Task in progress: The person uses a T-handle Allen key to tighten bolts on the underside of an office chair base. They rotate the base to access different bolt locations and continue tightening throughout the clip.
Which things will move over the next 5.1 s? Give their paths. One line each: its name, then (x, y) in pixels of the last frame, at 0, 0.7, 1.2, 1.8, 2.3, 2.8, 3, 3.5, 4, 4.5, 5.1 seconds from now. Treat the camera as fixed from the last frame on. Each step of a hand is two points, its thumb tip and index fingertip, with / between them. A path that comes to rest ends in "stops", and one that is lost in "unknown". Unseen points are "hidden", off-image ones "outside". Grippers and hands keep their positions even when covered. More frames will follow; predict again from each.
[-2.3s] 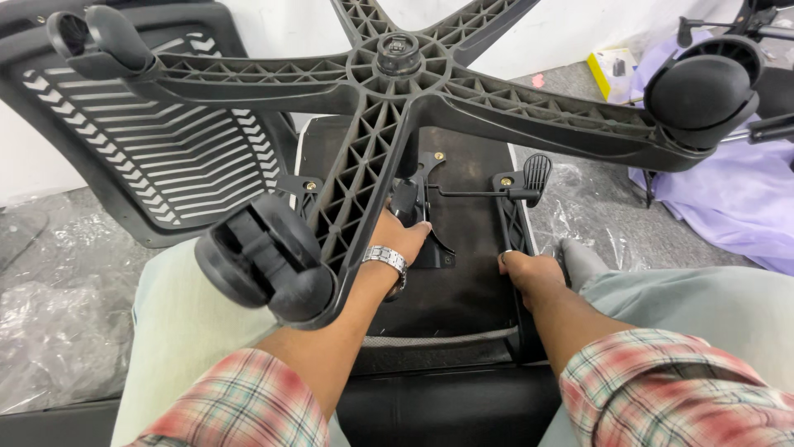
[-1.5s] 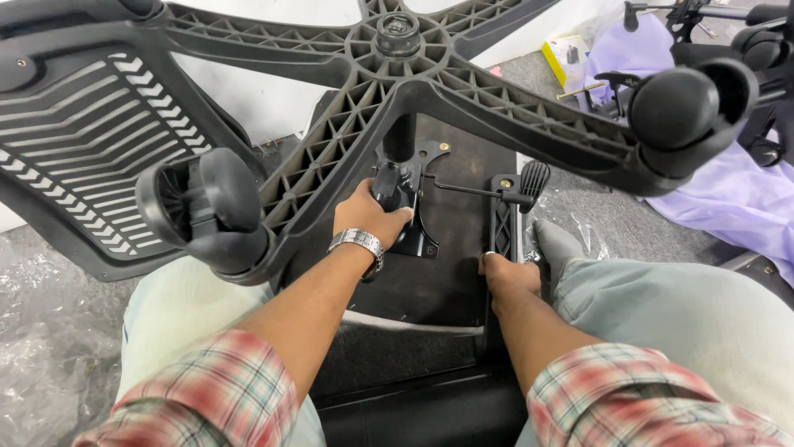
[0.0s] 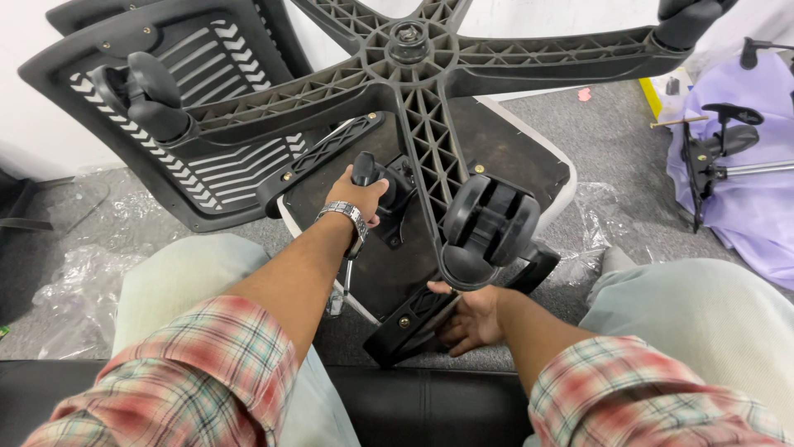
black office chair with five-star wheeled base: (409, 161) (404, 162) (397, 162) (393, 156) (398, 158) (441, 155) (455, 156) (455, 159) (467, 158) (462, 156) (442, 152)
black T-handle Allen key: (361, 184) (355, 174) (350, 173) (350, 171) (350, 171) (367, 159) (375, 158) (374, 167) (375, 354) (397, 337) (354, 305)
left hand: (384, 182)/(360, 166) (375, 168)/(363, 177) (372, 164)/(368, 193) (374, 164)/(364, 196) (373, 170)/(359, 191) (395, 157)/(384, 175) (402, 159)/(392, 175) (386, 167)/(393, 177) (414, 292)/(412, 312) (405, 263)/(413, 276) (341, 230)/(350, 243)
right hand: (430, 285)/(436, 314) (552, 234)/(546, 240) (522, 207)/(523, 222) (519, 193)/(524, 217) (528, 203)/(535, 225) (550, 240)/(549, 275) (556, 256)/(553, 293) (554, 256)/(550, 293) (599, 231)/(641, 263) (611, 226)/(615, 247) (561, 264)/(566, 297)

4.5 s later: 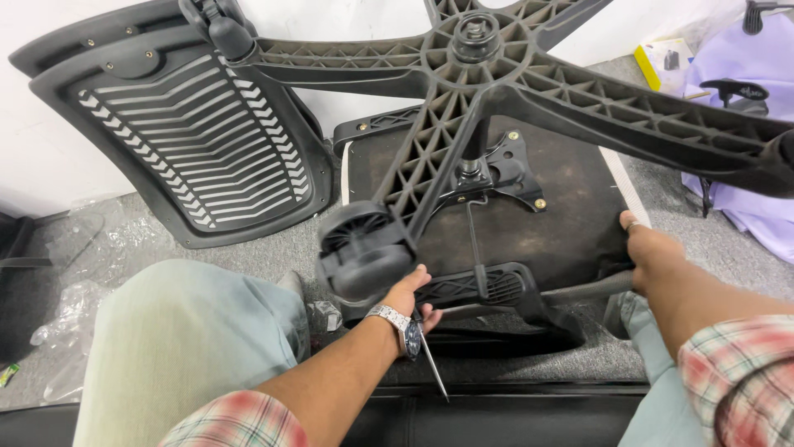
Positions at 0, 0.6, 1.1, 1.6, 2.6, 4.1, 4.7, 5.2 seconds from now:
black office chair with five-star wheeled base: (469, 155) (448, 153) (429, 146) (429, 155) (435, 163) (466, 174) (449, 182) (443, 176)
black T-handle Allen key: (422, 341) (374, 314) (339, 296) (323, 262) (338, 275) (331, 333) (335, 339) (369, 260)
left hand: (423, 267)/(431, 279) (355, 240)/(364, 252) (327, 225)/(333, 243) (342, 236)/(341, 259) (360, 269)/(360, 291) (340, 277)/(351, 282) (336, 294)/(341, 301) (372, 280)/(377, 279)
right hand: (624, 210)/(629, 231) (578, 253)/(585, 285) (524, 275)/(527, 307) (503, 287)/(503, 315) (520, 179)/(513, 189) (573, 270)/(556, 279) (537, 296)/(523, 319) (524, 288)/(512, 312)

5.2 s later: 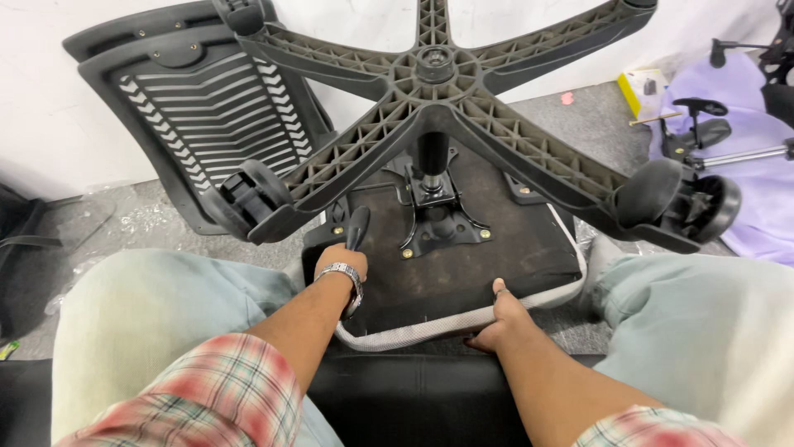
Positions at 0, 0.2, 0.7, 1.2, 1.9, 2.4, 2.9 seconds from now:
black T-handle Allen key: (355, 241) (373, 238) (393, 207) (405, 214) (415, 224) (407, 224) (403, 195)
left hand: (356, 260)/(361, 260) (387, 250)/(384, 247) (409, 216)/(402, 226) (420, 223)/(414, 217) (430, 241)/(432, 232) (417, 243)/(421, 239) (420, 211)/(413, 214)
right hand: (498, 280)/(487, 304) (524, 259)/(519, 279) (481, 208)/(495, 203) (460, 225)/(467, 213) (472, 239)/(472, 222) (461, 251)/(467, 233) (424, 251)/(431, 252)

